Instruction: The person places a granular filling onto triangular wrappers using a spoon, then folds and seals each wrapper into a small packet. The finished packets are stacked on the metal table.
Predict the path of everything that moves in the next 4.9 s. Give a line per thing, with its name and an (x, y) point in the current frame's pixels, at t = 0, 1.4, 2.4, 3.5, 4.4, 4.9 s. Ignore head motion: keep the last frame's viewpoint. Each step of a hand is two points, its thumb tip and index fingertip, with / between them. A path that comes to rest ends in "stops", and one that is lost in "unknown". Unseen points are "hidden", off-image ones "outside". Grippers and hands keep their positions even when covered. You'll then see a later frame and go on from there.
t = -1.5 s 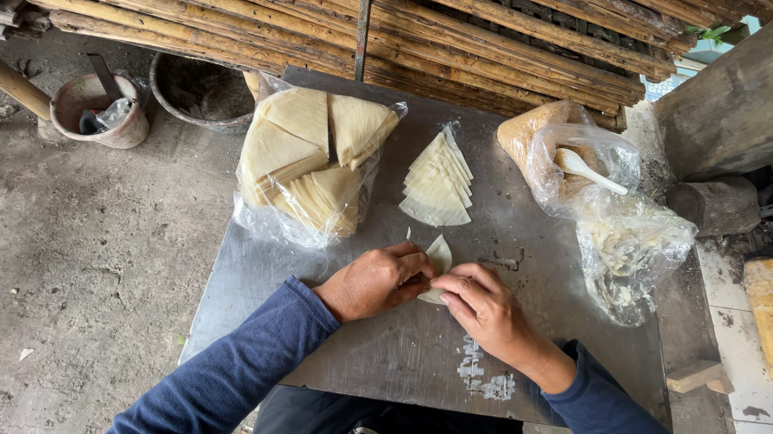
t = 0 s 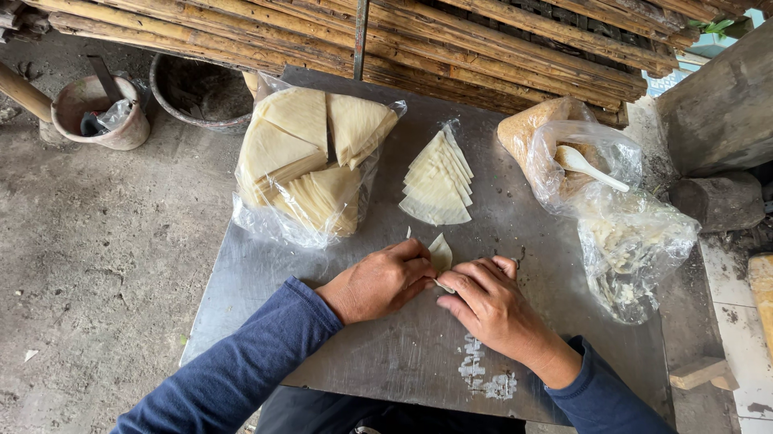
triangular pastry wrapper: (438, 263) (439, 256) (438, 253) (442, 247) (435, 254) (436, 252)
left hand: (430, 288)/(433, 275) (429, 274)/(426, 263) (434, 268)/(427, 254) (432, 249)/(431, 239) (419, 258)/(431, 234) (425, 262)/(432, 238)
right hand: (444, 300)/(444, 281) (440, 280)/(445, 267) (438, 268)/(441, 257) (449, 253)/(449, 238) (433, 288)/(444, 252) (429, 285)/(446, 238)

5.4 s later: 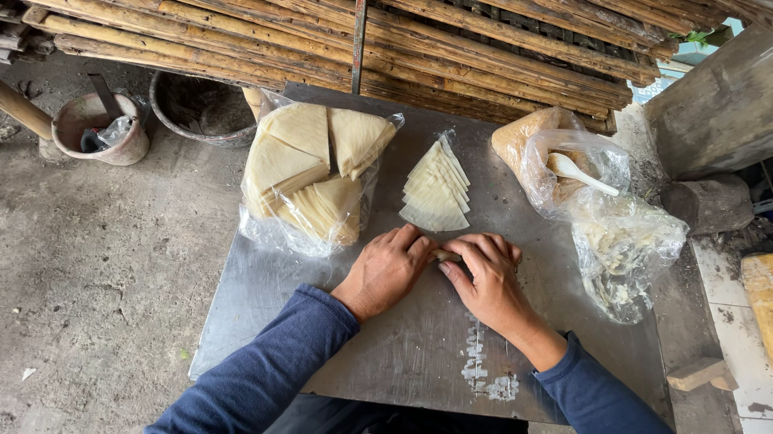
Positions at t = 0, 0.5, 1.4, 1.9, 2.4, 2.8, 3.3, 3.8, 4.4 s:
triangular pastry wrapper: (441, 256) (440, 258) (447, 259) (453, 269) (458, 284) (476, 326) hidden hidden hidden
left hand: (432, 259)/(428, 245) (435, 262)/(427, 249) (435, 263)/(436, 250) (439, 270)/(439, 258) (441, 285)/(441, 274) (460, 328)/(461, 311) (414, 235)/(411, 226) (410, 207)/(398, 198) (421, 205)/(415, 193)
right hand: (444, 266)/(447, 248) (444, 270)/(448, 253) (597, 322)/(583, 312) unknown

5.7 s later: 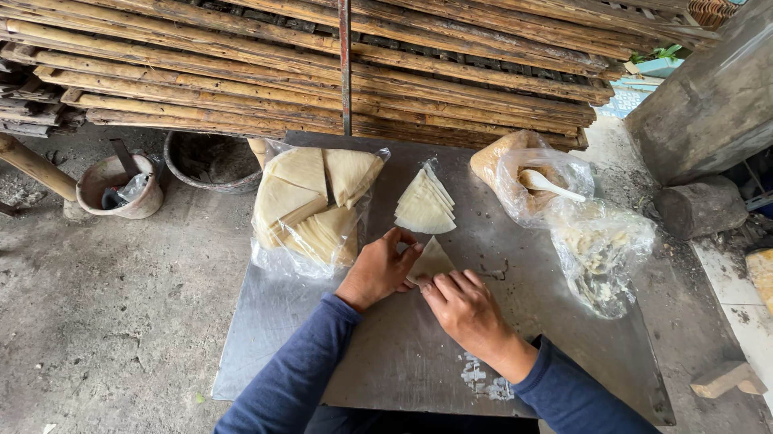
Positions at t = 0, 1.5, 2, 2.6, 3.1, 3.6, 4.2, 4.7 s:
white plastic spoon: (548, 186) (544, 192) (568, 184) (455, 269) (443, 273) (445, 273) (555, 183) (540, 194)
left hand: (419, 250)/(413, 248) (415, 275)/(410, 254) (413, 276)/(409, 256) (411, 277)/(408, 260) (409, 277)/(407, 260) (411, 276)/(409, 261) (423, 273)/(422, 259) (423, 281)/(425, 264)
right hand: (432, 295)/(426, 281) (561, 199)/(561, 198) (590, 195)/(585, 192) (482, 271)/(479, 266) (477, 289)/(468, 273) (476, 290)/(472, 280) (577, 201)/(582, 189) (460, 298)/(456, 285)

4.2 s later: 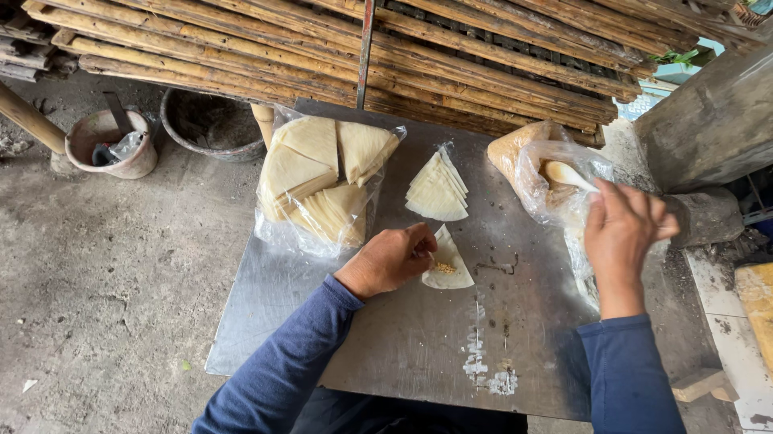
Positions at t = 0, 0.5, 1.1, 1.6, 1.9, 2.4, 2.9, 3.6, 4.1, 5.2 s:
white plastic spoon: (572, 177) (557, 187) stops
triangular pastry wrapper: (446, 264) (444, 264) (439, 261) (440, 255) (441, 253) (440, 255) (442, 259) (445, 253) (444, 253) (447, 246)
left hand: (430, 260)/(430, 246) (430, 268)/(433, 251) (431, 272)/(430, 256) (432, 274)/(436, 264) (431, 291)/(437, 267) (431, 287)/(436, 267) (436, 264)/(434, 258) (436, 275)/(434, 265) (437, 265)/(432, 256) (442, 253)/(434, 245)
right hand: (595, 198)/(600, 186) (465, 288)/(462, 275) (460, 277)/(450, 265) (444, 288)/(443, 276) (450, 286)/(445, 275) (452, 276)/(449, 269) (453, 273)/(452, 267) (445, 279)/(446, 271) (444, 273)/(449, 268) (451, 258)/(450, 249)

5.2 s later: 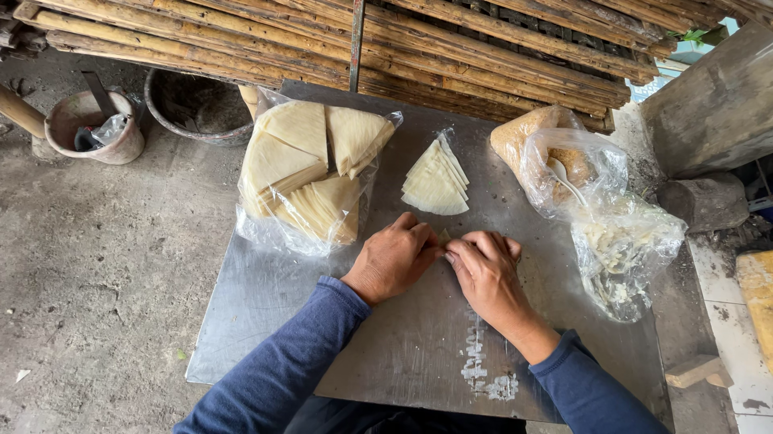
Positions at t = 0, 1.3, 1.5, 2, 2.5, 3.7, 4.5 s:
triangular pastry wrapper: (443, 245) (442, 246) (449, 244) (471, 276) hidden hidden hidden
triangular pastry wrapper: (434, 190) (434, 190) (434, 190) (434, 190) (434, 190) (434, 190) (426, 175)
left hand: (438, 252)/(430, 243) (435, 249)/(434, 236) (438, 245)/(434, 235) (422, 214)/(422, 204) (410, 221)/(404, 204) (398, 214)/(408, 182) (395, 216)/(403, 178)
right hand: (448, 257)/(447, 248) (440, 266)/(449, 224) (447, 257)/(451, 231) (486, 297)/(486, 285) (405, 382)/(400, 369) (421, 212)/(421, 201) (432, 197)/(430, 193)

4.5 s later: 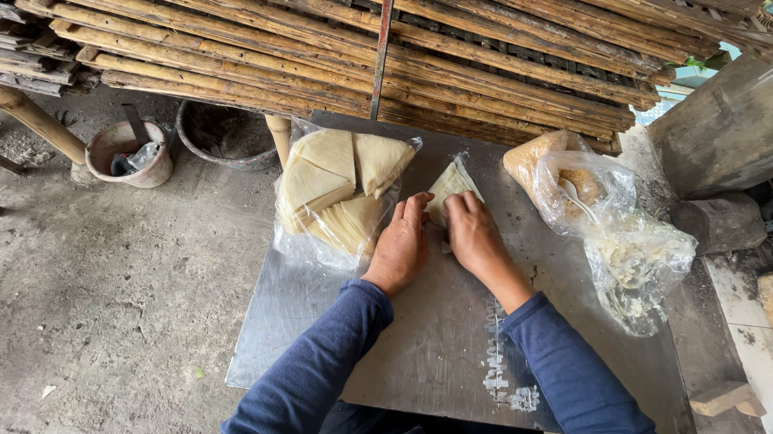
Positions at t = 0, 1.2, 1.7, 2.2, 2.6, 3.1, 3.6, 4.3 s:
white plastic spoon: (574, 197) (574, 197) (574, 197) (574, 197) (574, 197) (574, 197) (574, 197) (601, 176)
triangular pastry wrapper: (449, 190) (490, 188) (517, 192) (456, 274) (461, 275) (460, 278) (468, 280) (471, 285)
left hand: (419, 229)/(427, 194) (425, 236)/(437, 216) (429, 232)/(440, 212) (441, 244)/(437, 236) (440, 284)/(439, 247) (439, 277)/(439, 251) (443, 284)/(440, 258) (443, 286)/(444, 265)
right hand: (453, 212)/(451, 209) (513, 171)/(509, 176) (536, 178)/(536, 180) (486, 273)/(478, 257) (484, 288)/(484, 280) (478, 305)/(480, 288) (497, 294)/(499, 279) (613, 193)/(615, 183)

